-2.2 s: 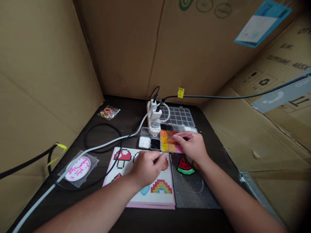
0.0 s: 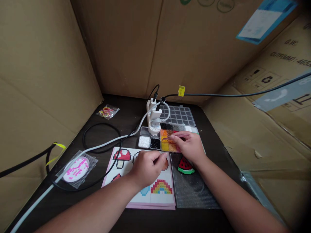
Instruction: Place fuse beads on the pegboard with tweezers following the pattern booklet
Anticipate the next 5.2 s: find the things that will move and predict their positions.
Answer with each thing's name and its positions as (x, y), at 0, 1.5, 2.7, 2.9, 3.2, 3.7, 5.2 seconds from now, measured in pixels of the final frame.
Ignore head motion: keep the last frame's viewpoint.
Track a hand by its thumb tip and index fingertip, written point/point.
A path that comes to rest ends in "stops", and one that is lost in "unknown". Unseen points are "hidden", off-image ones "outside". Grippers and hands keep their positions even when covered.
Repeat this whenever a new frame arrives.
pink tweezers: (175, 138) (233, 158) (223, 171) (223, 171) (223, 171) (221, 155) (179, 136)
right hand: (170, 135)/(170, 137) (230, 156)/(230, 156) (217, 167)/(214, 167) (218, 167)/(214, 167) (220, 167)/(216, 168) (216, 153)/(214, 152) (172, 134)/(173, 136)

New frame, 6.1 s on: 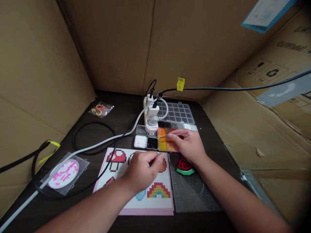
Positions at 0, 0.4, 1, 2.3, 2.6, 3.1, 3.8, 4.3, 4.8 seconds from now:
pink tweezers: (174, 137) (174, 136) (232, 155) (224, 171) (223, 171) (224, 172) (224, 172) (222, 144) (179, 132)
right hand: (167, 134)/(168, 135) (169, 133)/(169, 134) (228, 152)/(228, 152) (219, 168)/(215, 167) (219, 168)/(216, 168) (221, 168)/(216, 168) (220, 168)/(216, 168) (214, 142)/(212, 141) (172, 131)/(172, 132)

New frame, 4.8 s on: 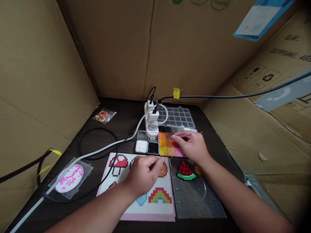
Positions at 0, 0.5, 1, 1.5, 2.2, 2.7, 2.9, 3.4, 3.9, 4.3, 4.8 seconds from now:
pink tweezers: (179, 137) (178, 137) (178, 137) (178, 138) (179, 139) (179, 138) (182, 136) (238, 164) (229, 175) (226, 175) (226, 175)
left hand: (162, 159)/(150, 172) (162, 159)/(151, 173) (163, 160)/(151, 173) (163, 159)/(151, 173) (163, 160)/(152, 174) (163, 160)/(151, 173) (163, 159)/(151, 172) (163, 160)/(153, 175) (164, 160)/(156, 177) stops
right hand: (172, 136)/(172, 137) (171, 136)/(171, 137) (172, 136)/(172, 138) (172, 136)/(172, 138) (173, 137)/(173, 139) (174, 136)/(174, 138) (179, 132)/(180, 134) (234, 159)/(232, 160) (226, 171)/(222, 172) (224, 172)/(221, 173) (222, 172)/(219, 172)

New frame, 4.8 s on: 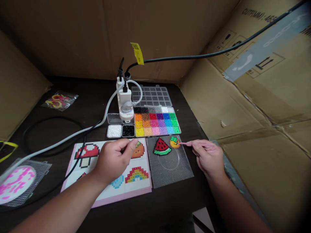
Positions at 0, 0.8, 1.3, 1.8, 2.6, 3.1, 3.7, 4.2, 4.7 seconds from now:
pink tweezers: (194, 144) (198, 139) (157, 115) (154, 117) (164, 112) (154, 119) stops
left hand: (136, 141)/(129, 159) (136, 141)/(126, 158) (135, 141)/(123, 157) (135, 141)/(124, 157) (135, 141)/(122, 156) (136, 141)/(123, 157) (136, 142)/(123, 157) (136, 141)/(128, 159) (136, 141)/(131, 159)
right hand: (192, 142)/(190, 143) (196, 136)/(195, 136) (151, 113)/(153, 114) (147, 116)/(148, 117) (159, 110)/(159, 112) (148, 118)/(149, 119) (147, 119)/(149, 120) (150, 117)/(151, 118) (147, 118)/(149, 119)

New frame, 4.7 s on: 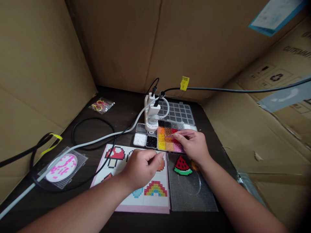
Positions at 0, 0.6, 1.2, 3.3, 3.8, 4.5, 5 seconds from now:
pink tweezers: (179, 135) (180, 135) (231, 172) (222, 158) (178, 134) (175, 133) (174, 133)
right hand: (173, 133)/(174, 135) (175, 133)/(175, 134) (229, 168)/(226, 168) (217, 155)/(215, 154) (172, 133)/(174, 133) (170, 131)/(171, 131) (169, 131)/(171, 132)

